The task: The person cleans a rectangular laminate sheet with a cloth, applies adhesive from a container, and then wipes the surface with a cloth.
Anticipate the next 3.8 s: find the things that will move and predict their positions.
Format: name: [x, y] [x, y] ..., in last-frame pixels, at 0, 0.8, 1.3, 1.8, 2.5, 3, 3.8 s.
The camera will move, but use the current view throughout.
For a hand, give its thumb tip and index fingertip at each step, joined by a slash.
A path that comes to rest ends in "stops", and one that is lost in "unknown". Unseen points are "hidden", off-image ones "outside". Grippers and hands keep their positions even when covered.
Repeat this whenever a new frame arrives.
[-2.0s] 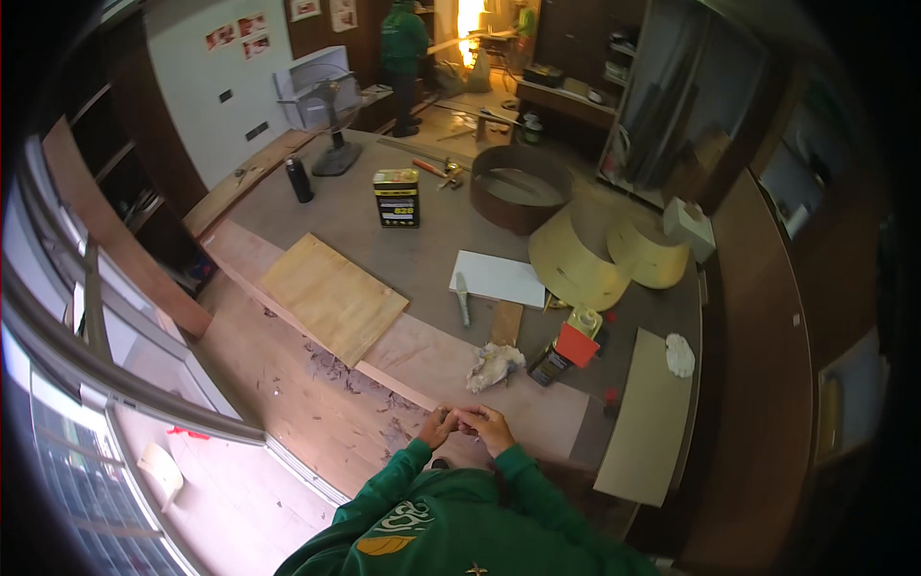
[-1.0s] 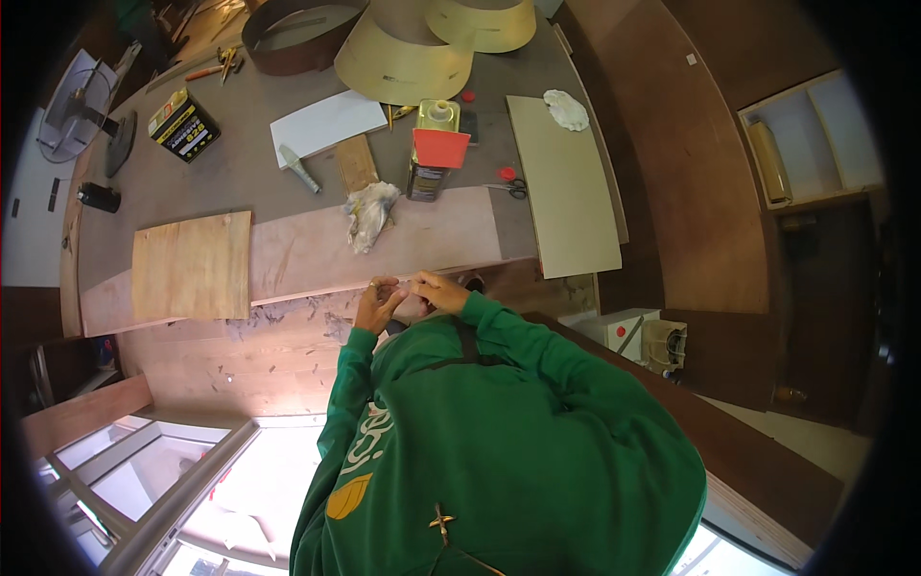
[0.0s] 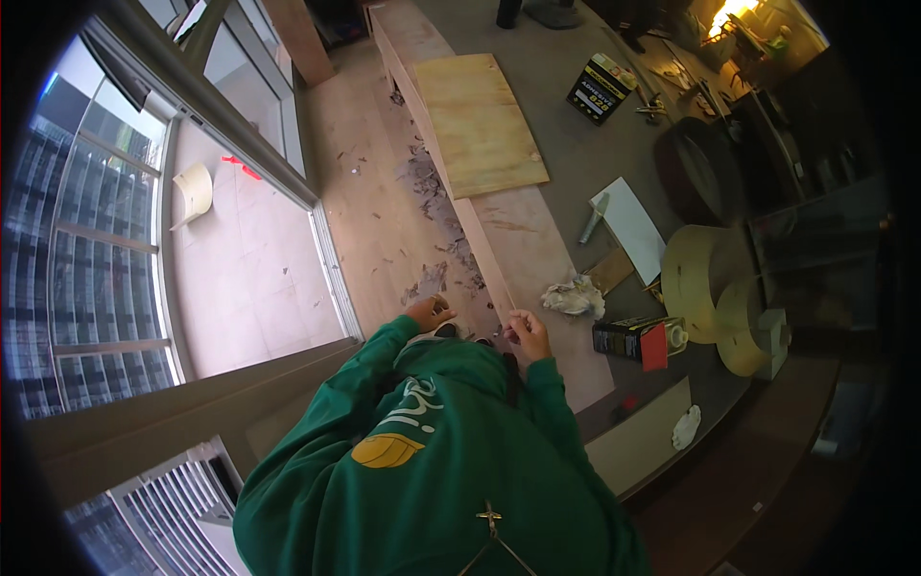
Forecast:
left hand: [455, 315]/[445, 309] [421, 320]/[411, 320] [355, 269]/[349, 271] [299, 263]/[304, 270] [269, 290]/[276, 301] [253, 249]/[259, 257] [239, 273]/[248, 281]
right hand: [513, 320]/[511, 316] [515, 319]/[512, 319] [438, 245]/[432, 249] [358, 160]/[342, 173] [437, 172]/[459, 155] [441, 179]/[464, 174] [314, 188]/[321, 187]

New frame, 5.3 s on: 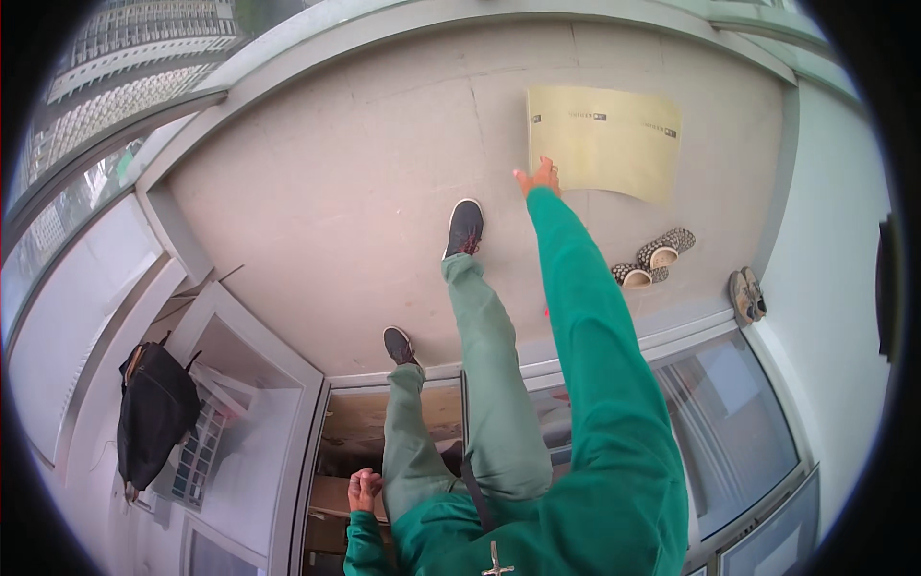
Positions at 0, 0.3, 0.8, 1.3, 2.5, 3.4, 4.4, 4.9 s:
curved beige laminate sheet: [602, 141] [625, 143] [502, 246] [293, 536] [344, 574] [383, 572] [328, 542] [325, 520]
left hand: [364, 472]/[368, 470] [391, 460]/[397, 457] [380, 438]/[378, 423] [300, 571]/[268, 551] outside outside [431, 527]/[435, 522] [436, 527]/[439, 523]
right hand: [520, 171]/[542, 158] [570, 176]/[579, 169] [527, 347]/[533, 318] outside/[323, 570] [317, 554]/[314, 548] [348, 574]/[349, 570] [321, 557]/[316, 554] [320, 545]/[315, 540]

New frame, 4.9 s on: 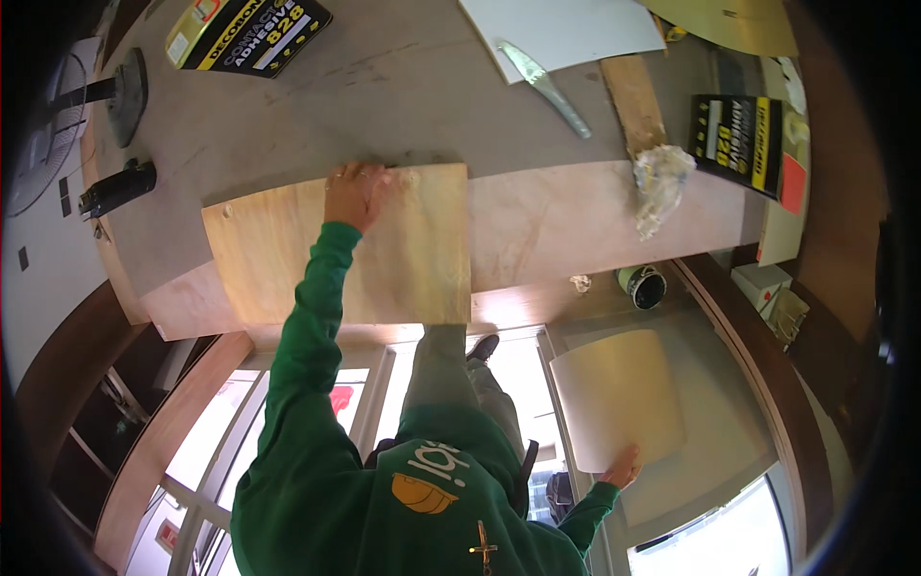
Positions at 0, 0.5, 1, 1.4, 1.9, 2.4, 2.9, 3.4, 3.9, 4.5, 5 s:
curved beige laminate sheet: [616, 399] [623, 385] [613, 367] [624, 370] [618, 380] [614, 383] [614, 393] [601, 380] [640, 508] [689, 528] outside
rectangular plywood board: [345, 245] [353, 259] [358, 260] [350, 249] [399, 248] [403, 246] [430, 223] [375, 214] [423, 257] stops
left hand: [386, 182]/[380, 169] [404, 214]/[404, 200] [247, 278]/[240, 275] [221, 255]/[216, 260] [259, 255]/[248, 256] [347, 299]/[354, 287] [369, 270]/[371, 257] [336, 274]/[319, 261] [590, 481]/[633, 426] outside unknown
right hand: [636, 448]/[639, 442] [643, 435]/[644, 431] [636, 413]/[637, 409] [636, 413]/[633, 412] [632, 419]/[634, 413] [621, 421]/[621, 415] [611, 429]/[610, 432] [602, 418]/[603, 434] [647, 541]/[656, 529] [683, 459]/[713, 431] [717, 425]/[757, 370]

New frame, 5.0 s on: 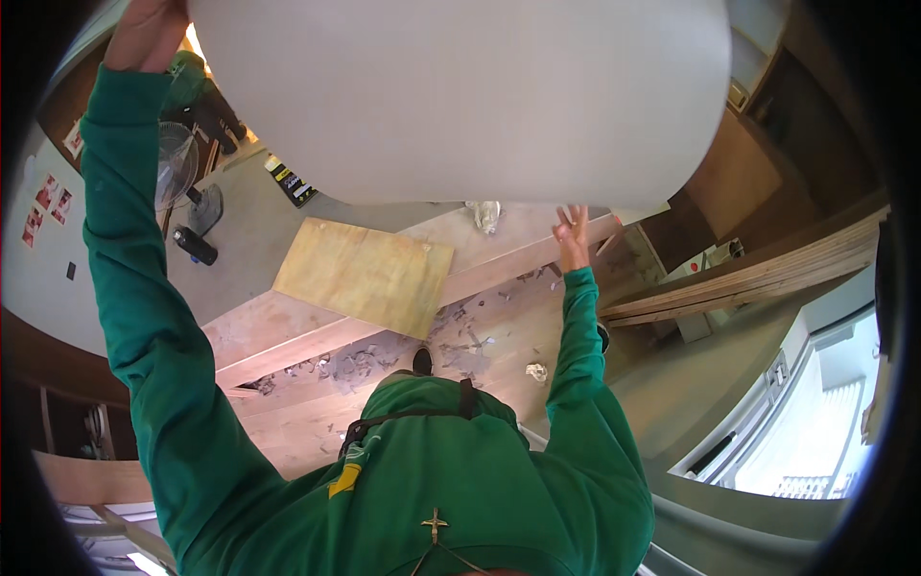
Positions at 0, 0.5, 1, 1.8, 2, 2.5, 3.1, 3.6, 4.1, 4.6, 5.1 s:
curved beige laminate sheet: [468, 94] [298, 135] [229, 180] [331, 234] [361, 251] [354, 247] [333, 256] [337, 257] [335, 261] stops
left hand: outside [162, 139]/[176, 115] [83, 140]/[101, 114] [214, 261]/[201, 258] [250, 263]/[238, 261] [280, 267]/[273, 265] [282, 282]/[279, 281] stops
right hand: [559, 229]/[577, 201] [442, 194]/[433, 166] [350, 252]/[358, 201] [484, 231]/[509, 219] [494, 230]/[519, 216] [440, 206]/[468, 187] [381, 208]/[410, 189] [378, 210]/[406, 191] [373, 212]/[400, 195] [375, 217]/[403, 199] [374, 219]/[404, 202]

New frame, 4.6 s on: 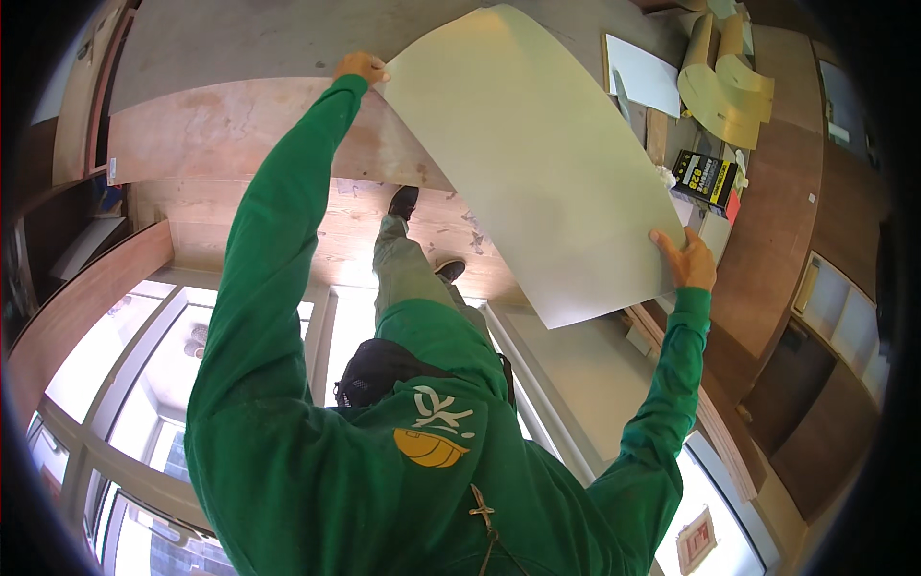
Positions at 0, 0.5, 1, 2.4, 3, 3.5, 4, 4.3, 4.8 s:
left hand: [387, 77]/[383, 68] [389, 77]/[383, 68] [396, 79]/[389, 70] [454, 38]/[446, 40] [446, 36]/[441, 29] [446, 39]/[441, 31] [446, 39]/[441, 30] [444, 38]/[441, 30] [431, 39]/[424, 34]
right hand: [655, 235]/[678, 238] [652, 234]/[675, 238] [659, 233]/[681, 235] [660, 235]/[681, 236] [645, 223]/[670, 224] [652, 218]/[674, 220] [653, 213]/[669, 213] [654, 212]/[670, 211] [652, 205]/[671, 201]

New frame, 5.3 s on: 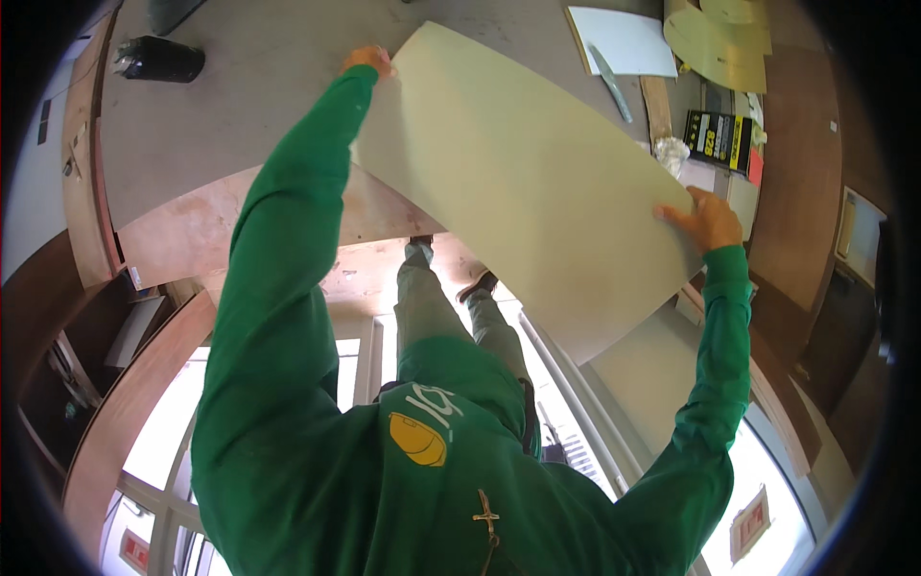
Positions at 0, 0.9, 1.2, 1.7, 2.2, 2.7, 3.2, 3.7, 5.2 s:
curved beige laminate sheet: [524, 190] [536, 185] [526, 182] [516, 184] [531, 187] [528, 177] [528, 178] [534, 184] [495, 163]
left hand: [392, 73]/[384, 66] [474, 221]/[472, 227] [478, 217]/[478, 225] [462, 213]/[466, 223] [475, 210]/[476, 230] [468, 205]/[463, 212] [470, 209]/[462, 211] [470, 210]/[467, 211] [517, 250]/[503, 255]
right hand: [659, 211]/[683, 197] [670, 196]/[692, 175] [645, 190]/[668, 165] [625, 189]/[643, 164] [628, 188]/[646, 164] [625, 186]/[639, 166] [620, 190]/[633, 170] [619, 186]/[633, 165] [596, 176]/[609, 159]

